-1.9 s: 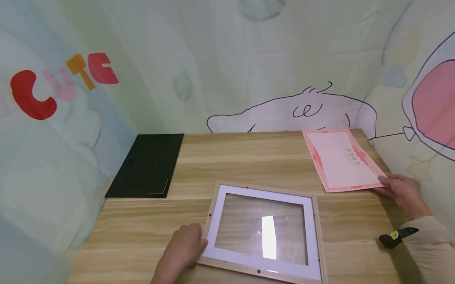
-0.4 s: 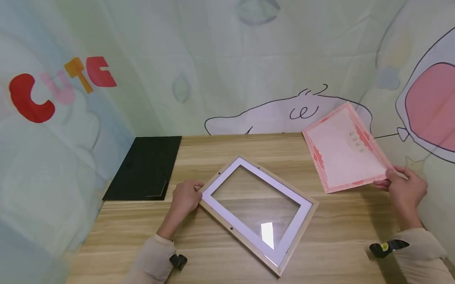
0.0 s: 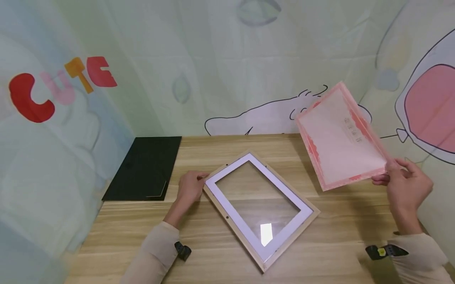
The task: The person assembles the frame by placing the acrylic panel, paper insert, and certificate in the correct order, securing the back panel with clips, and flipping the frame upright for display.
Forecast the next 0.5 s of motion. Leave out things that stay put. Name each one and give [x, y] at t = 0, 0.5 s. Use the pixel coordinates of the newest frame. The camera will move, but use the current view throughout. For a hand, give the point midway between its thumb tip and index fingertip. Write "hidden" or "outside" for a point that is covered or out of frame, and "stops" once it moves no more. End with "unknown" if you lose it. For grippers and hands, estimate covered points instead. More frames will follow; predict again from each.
pink-bordered certificate: [341, 139] [314, 140]
right hand: [377, 158] [350, 158]

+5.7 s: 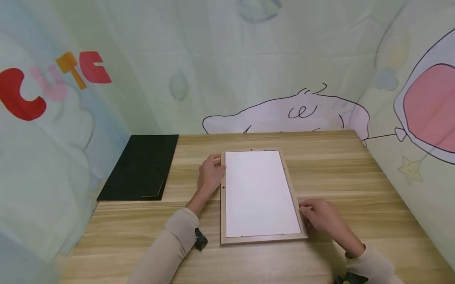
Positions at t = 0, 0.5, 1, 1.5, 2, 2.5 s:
black back panel with stand: [141, 167] [141, 167] [144, 167] [150, 168] [160, 167] [211, 167]
right hand: [289, 206] [287, 207] [289, 205] [292, 204] [293, 197] [281, 190]

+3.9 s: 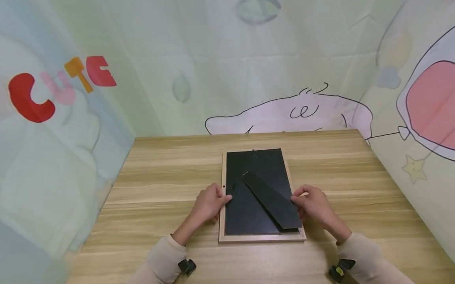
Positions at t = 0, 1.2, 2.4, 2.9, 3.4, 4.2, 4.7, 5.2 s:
left hand: [218, 197] [225, 192] [224, 192] [225, 191] [237, 205] [237, 215] [236, 213] [224, 198]
right hand: [282, 198] [274, 178] [261, 155] [260, 158] [254, 204] [266, 215] [266, 213] [272, 202]

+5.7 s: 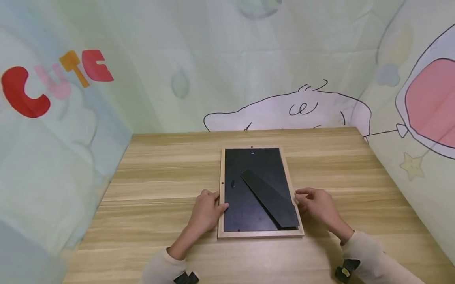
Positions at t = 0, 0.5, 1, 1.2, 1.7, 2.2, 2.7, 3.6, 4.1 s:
wooden picture frame: [258, 189] [257, 185] [249, 174] [246, 169] [250, 164] [259, 157] [260, 162] [246, 154] [242, 173]
black back panel with stand: [257, 189] [258, 184] [250, 173] [248, 169] [252, 166] [261, 164] [263, 168] [246, 161] [208, 174]
left hand: [216, 195] [218, 186] [212, 169] [212, 161] [219, 154] [226, 168] [208, 171] [192, 125] [222, 118]
right hand: [285, 193] [283, 196] [273, 199] [272, 198] [268, 204] [270, 216] [292, 161] [288, 178] [251, 229]

